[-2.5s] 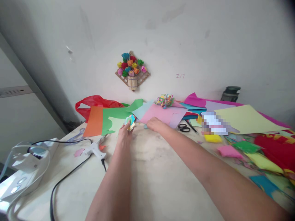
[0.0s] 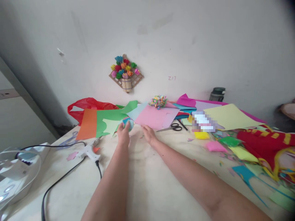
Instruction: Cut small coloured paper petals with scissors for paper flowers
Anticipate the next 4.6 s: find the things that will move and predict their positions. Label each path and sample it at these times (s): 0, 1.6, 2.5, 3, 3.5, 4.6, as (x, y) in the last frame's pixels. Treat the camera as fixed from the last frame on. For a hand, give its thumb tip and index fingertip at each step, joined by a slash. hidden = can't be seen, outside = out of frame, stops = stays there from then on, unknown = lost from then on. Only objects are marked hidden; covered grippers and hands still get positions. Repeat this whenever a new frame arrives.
stack of small coloured paper squares: hidden (122, 125) (131, 126) (139, 127) (147, 128) (165, 137)
right hand: (141, 127)/(138, 127) (131, 137)/(130, 136) (140, 140)/(146, 131) (164, 144)/(170, 133) (158, 142)/(159, 134) (186, 139)/(186, 133)

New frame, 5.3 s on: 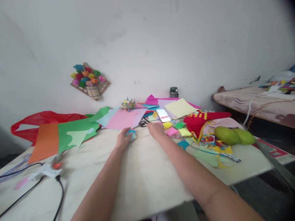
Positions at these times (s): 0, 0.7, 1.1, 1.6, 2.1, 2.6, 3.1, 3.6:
stack of small coloured paper squares: (132, 135) (132, 134) (136, 131) (137, 133) (138, 133) (136, 131) (135, 132) (133, 130)
right hand: (147, 125)/(150, 126) (144, 131)/(143, 128) (138, 132)/(137, 132) (138, 136)/(137, 132) (137, 133)/(137, 132) (137, 134)/(138, 134) (135, 134)/(136, 135) unknown

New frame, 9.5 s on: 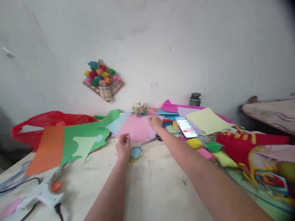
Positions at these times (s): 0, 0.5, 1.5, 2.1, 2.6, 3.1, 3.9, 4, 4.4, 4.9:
stack of small coloured paper squares: (136, 154) (136, 154) (136, 158) (137, 163) (138, 166) (141, 171) stops
small round light blue paper piece: (136, 152) (136, 152) (136, 152) (137, 155) (137, 155) (139, 151) (134, 153) (133, 151) (129, 150) (129, 149)
black-handled scissors: (157, 138) (157, 138) (157, 138) (157, 138) (157, 138) (157, 138) (157, 138) (159, 137) (159, 137) (163, 142)
left hand: (130, 136)/(129, 135) (137, 145)/(134, 142) (128, 148)/(128, 143) (131, 143)/(131, 142) (131, 147)/(133, 149) (136, 150)/(134, 149) (137, 150)/(134, 151) (136, 150)/(134, 150) (131, 148)/(131, 149) (132, 148)/(130, 148)
right hand: (149, 117)/(150, 119) (144, 143)/(141, 140) (143, 157)/(140, 145) (143, 154)/(140, 146) (139, 158)/(140, 153) (141, 152)/(143, 156) (159, 139)/(156, 136) (163, 138)/(159, 135) (164, 138)/(159, 137) (169, 148)/(165, 145)

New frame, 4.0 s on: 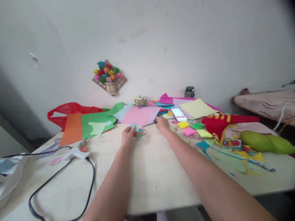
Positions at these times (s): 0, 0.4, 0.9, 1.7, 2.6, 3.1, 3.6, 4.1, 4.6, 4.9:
black-handled scissors: (155, 122) (156, 122) (158, 125) (147, 127) (150, 129) (148, 132) stops
right hand: (158, 122)/(156, 120) (159, 122)/(156, 122) (163, 128)/(160, 126) (143, 131)/(144, 126) (145, 130)/(146, 129) (143, 133)/(147, 136) stops

